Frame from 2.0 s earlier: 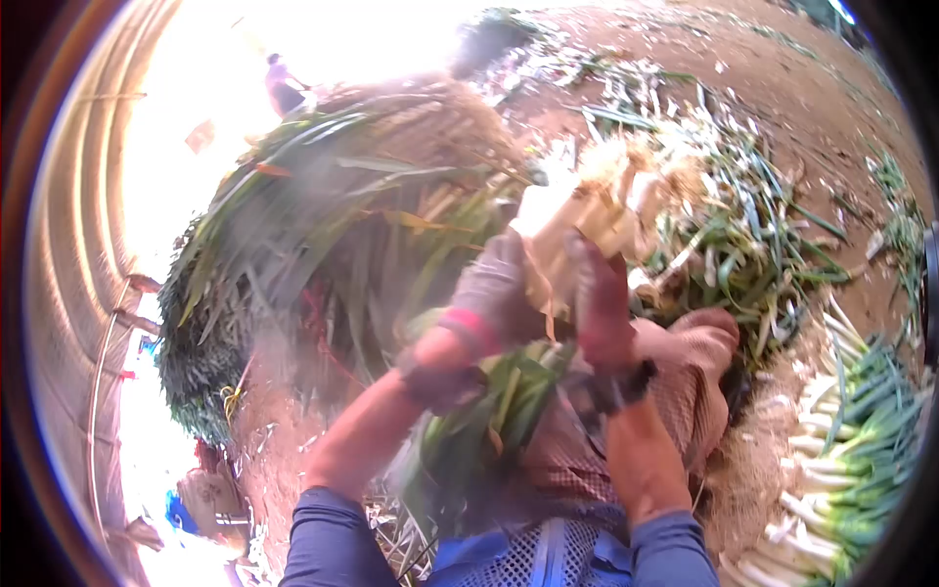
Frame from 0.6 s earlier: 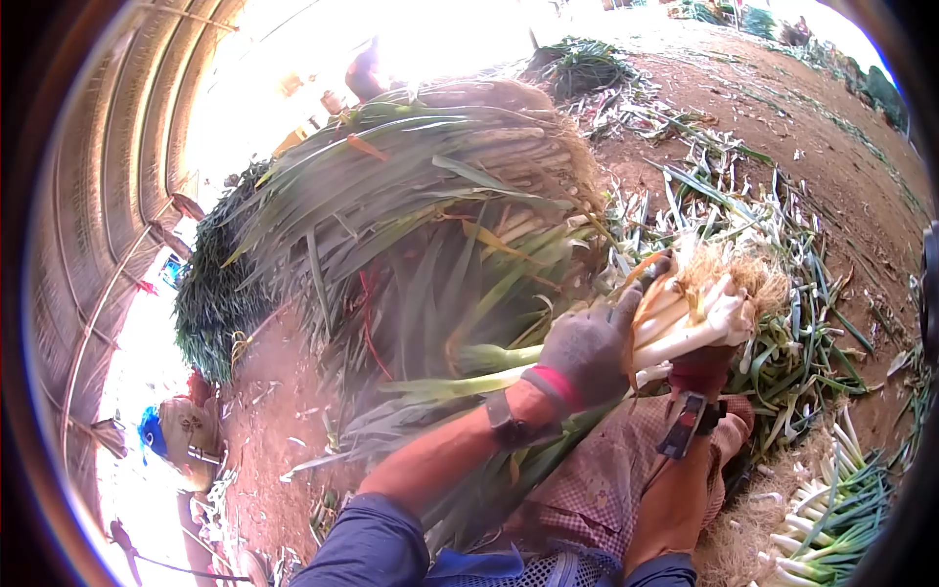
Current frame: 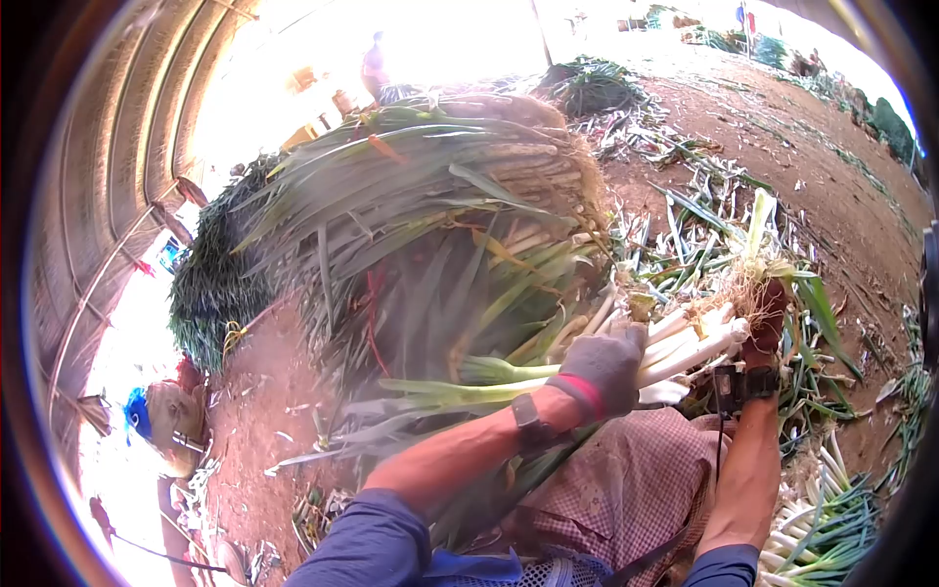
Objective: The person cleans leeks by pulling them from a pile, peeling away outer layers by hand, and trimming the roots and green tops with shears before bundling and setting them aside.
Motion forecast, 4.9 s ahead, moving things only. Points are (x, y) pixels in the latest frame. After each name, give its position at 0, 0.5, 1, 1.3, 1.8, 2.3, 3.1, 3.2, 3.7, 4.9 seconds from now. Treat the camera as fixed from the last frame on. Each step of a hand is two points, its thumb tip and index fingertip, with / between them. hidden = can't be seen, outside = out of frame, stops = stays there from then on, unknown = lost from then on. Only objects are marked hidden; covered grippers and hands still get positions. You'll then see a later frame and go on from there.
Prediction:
bunch of leeks: (536, 382) (512, 411) (511, 403) (511, 406) (505, 413) (508, 416) (518, 423) (520, 423) (517, 419) (510, 420)
clump of leek peelings: (770, 271) (826, 334) (792, 286) (818, 270) hidden hidden hidden hidden hidden hidden
left hand: (632, 368)/(631, 342) (605, 414)/(611, 390) (597, 415)/(612, 371) (600, 419)/(612, 377) (592, 430)/(606, 392) (594, 436)/(606, 400) (608, 441)/(627, 390) (609, 442)/(628, 392) (608, 501)/(621, 463) (600, 444)/(608, 423)
right hand: (746, 309)/(763, 283) (834, 316)/(831, 323) (817, 295)/(825, 291) (760, 400)/(763, 372) (733, 418)/(743, 399) (807, 371)/(818, 351) (643, 430)/(642, 404) (645, 429)/(644, 407) (648, 425)/(651, 403) (634, 425)/(629, 398)

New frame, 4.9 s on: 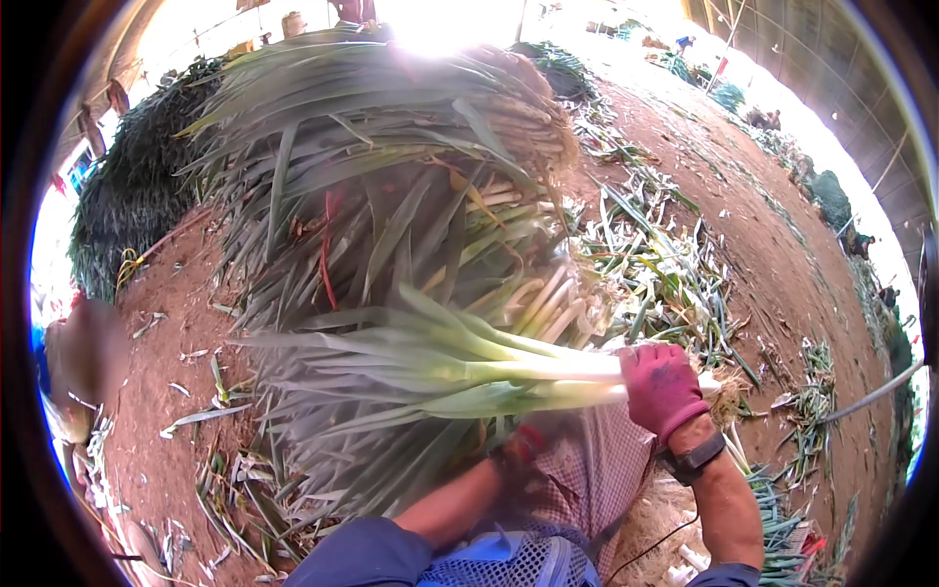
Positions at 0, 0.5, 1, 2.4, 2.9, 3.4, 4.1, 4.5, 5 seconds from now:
bunch of leeks: (506, 373) (613, 291) (803, 300) (757, 378) (764, 382) (748, 410) (821, 569) outside outside
long green leek leaf with white sheath: hidden (578, 368) (733, 318) (696, 457) (660, 408) (599, 382) (633, 434) (598, 435) (595, 434)
left hand: (582, 399)/(588, 381) (555, 404)/(551, 382) (557, 407)/(556, 392) (645, 508)/(629, 503) (563, 424)/(550, 429) (555, 275)/(563, 271) (667, 371)/(658, 382) (637, 395)/(632, 397) (630, 396)/(630, 395)
right hand: (637, 377)/(632, 353) (822, 267)/(811, 236) (901, 348)/(899, 325) (821, 403)/(825, 393) (815, 403)/(820, 393) (799, 439)/(802, 430) outside outside (714, 586)/(710, 580)

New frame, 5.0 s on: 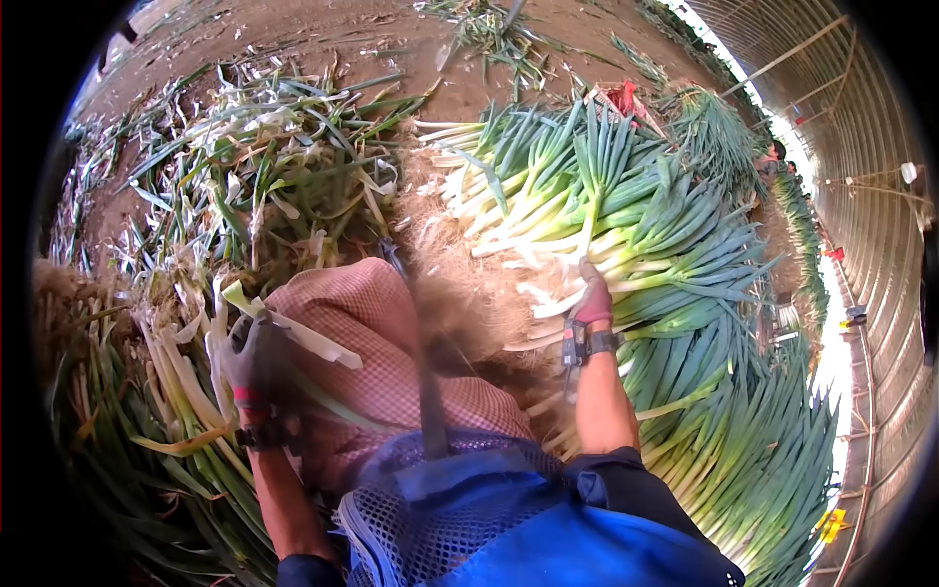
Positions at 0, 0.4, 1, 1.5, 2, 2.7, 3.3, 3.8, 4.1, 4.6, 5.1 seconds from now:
bunch of leeks: (609, 252) (607, 241) (616, 229) (595, 199) (648, 239) (647, 237) (646, 227) (651, 236) (615, 232) stops
long green leek leaf with white sheath: (293, 373) (297, 378) (304, 374) (307, 369) (301, 367) (300, 372) (290, 371) (263, 310) (243, 333) hidden hidden
left hand: (258, 317)/(262, 308) (262, 314)/(265, 309) (268, 318)/(263, 314) (268, 315)/(272, 316) (269, 315)/(270, 309) (271, 314)/(272, 308) (268, 320)/(272, 323) (244, 366)/(246, 356) (216, 399)/(207, 391) (243, 424)/(222, 410) (177, 415)/(165, 403)
right hand: (584, 254)/(573, 251) (594, 248)/(582, 244) (612, 240)/(627, 247) (584, 214)/(595, 217) (635, 228)/(637, 243) (638, 231)/(664, 226) (648, 215)/(660, 217) (646, 215)/(660, 214) (558, 180)/(560, 190) (201, 311)/(211, 301) (186, 397)/(204, 384)

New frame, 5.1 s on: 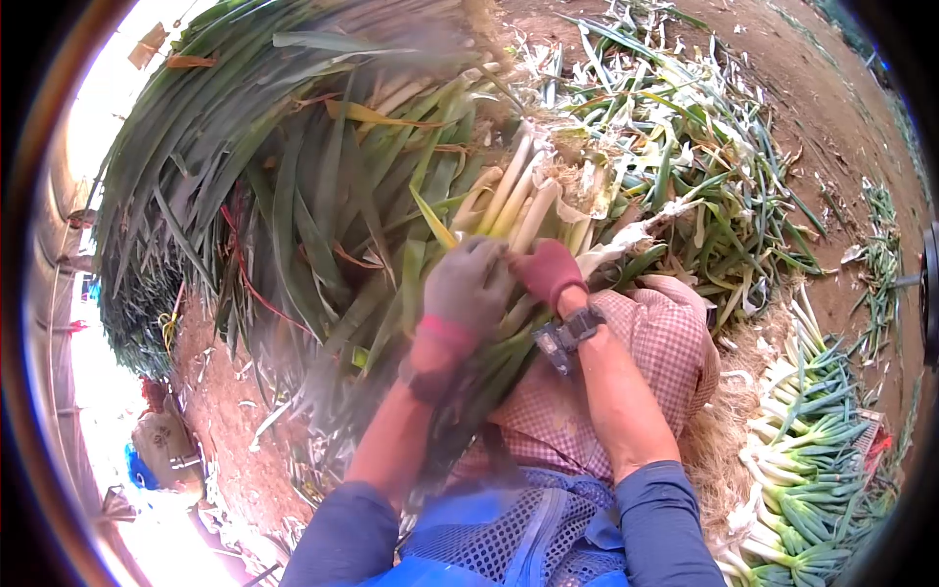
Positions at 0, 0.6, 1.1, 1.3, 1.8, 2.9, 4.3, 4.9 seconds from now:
bunch of leeks: (484, 271) (492, 295) (490, 341) (501, 361) (499, 368) (476, 382) (468, 348) (467, 365)
left hand: (500, 264)/(503, 240) (492, 258)/(479, 234) (491, 367)/(486, 314) (485, 364)/(484, 322) (501, 312)/(482, 303) (475, 191)/(482, 169) (503, 340)/(474, 250) (501, 362)/(503, 294)
right hand: (509, 248)/(530, 258) (533, 258)/(530, 257) (536, 253)/(520, 248) (549, 269)/(522, 254) (552, 287)/(532, 265) (519, 309)/(504, 277) (516, 262)/(490, 246) (545, 230)/(510, 205)

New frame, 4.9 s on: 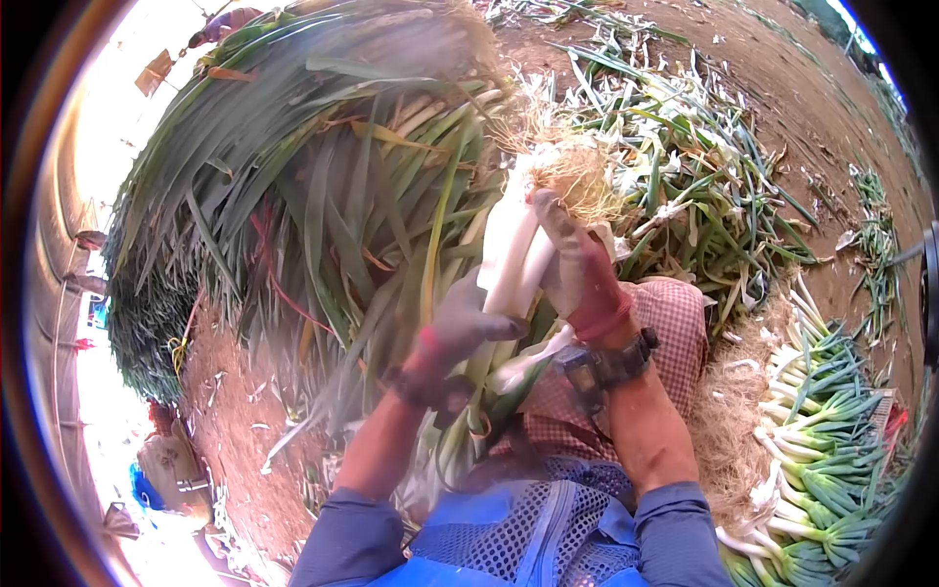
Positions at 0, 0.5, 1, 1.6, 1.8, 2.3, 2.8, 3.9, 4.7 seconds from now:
bunch of leeks: (491, 338) (486, 330) (478, 365) (497, 373) (504, 375) (458, 358) (444, 356) (484, 354) (461, 355)
clump of leek peelings: hidden (600, 147) (635, 117) (683, 123) (646, 132) hidden hidden hidden hidden
strip of leek skin and leaf: hidden hidden (524, 434) (511, 453) (517, 454) (480, 437) (480, 443) (540, 372) (519, 380)
left hand: (523, 324)/(520, 273) (516, 335)/(515, 288) (504, 365)/(497, 324) (530, 367)/(505, 331) (536, 366)/(510, 333) (477, 357)/(487, 311) (461, 355)/(472, 314) (511, 346)/(516, 310) (479, 335)/(488, 291)
right hand: (553, 204)/(523, 192) (550, 172)/(555, 143) (682, 98)/(667, 105) (695, 110)/(718, 85) (547, 243)/(553, 214) (647, 203)/(658, 177) (559, 265)/(560, 264) (702, 191)/(700, 179) (577, 359)/(579, 359)

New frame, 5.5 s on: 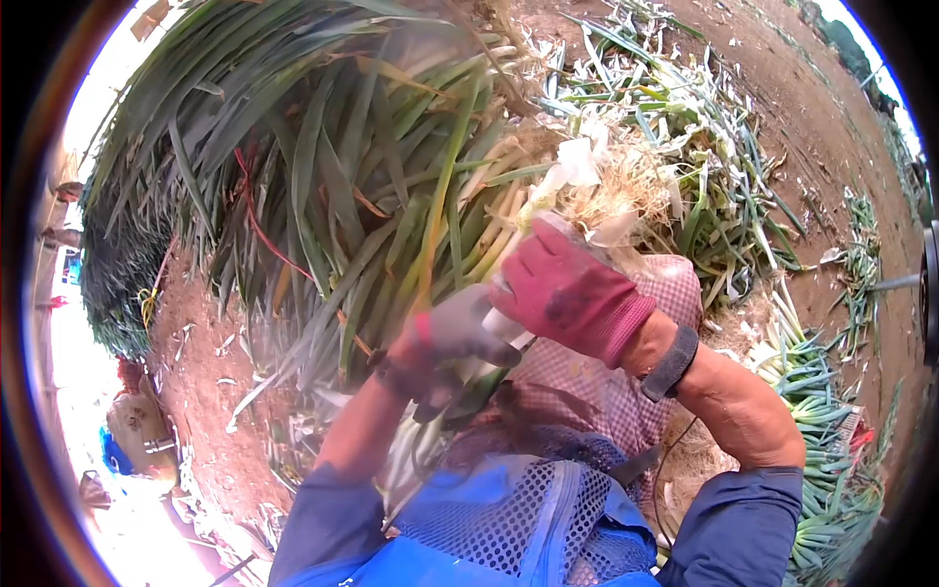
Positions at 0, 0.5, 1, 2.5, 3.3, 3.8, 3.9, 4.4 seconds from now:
bunch of leeks: (484, 338) (757, 154) (848, 272) (710, 578) (740, 557) (711, 574) (714, 578) hidden
left hand: (516, 354)/(536, 307) (425, 246)/(452, 257) (537, 232)/(541, 226) (630, 312)/(637, 301) (639, 300)/(640, 291) (586, 298)/(585, 287) (562, 298)/(561, 286) (521, 270)/(501, 241)

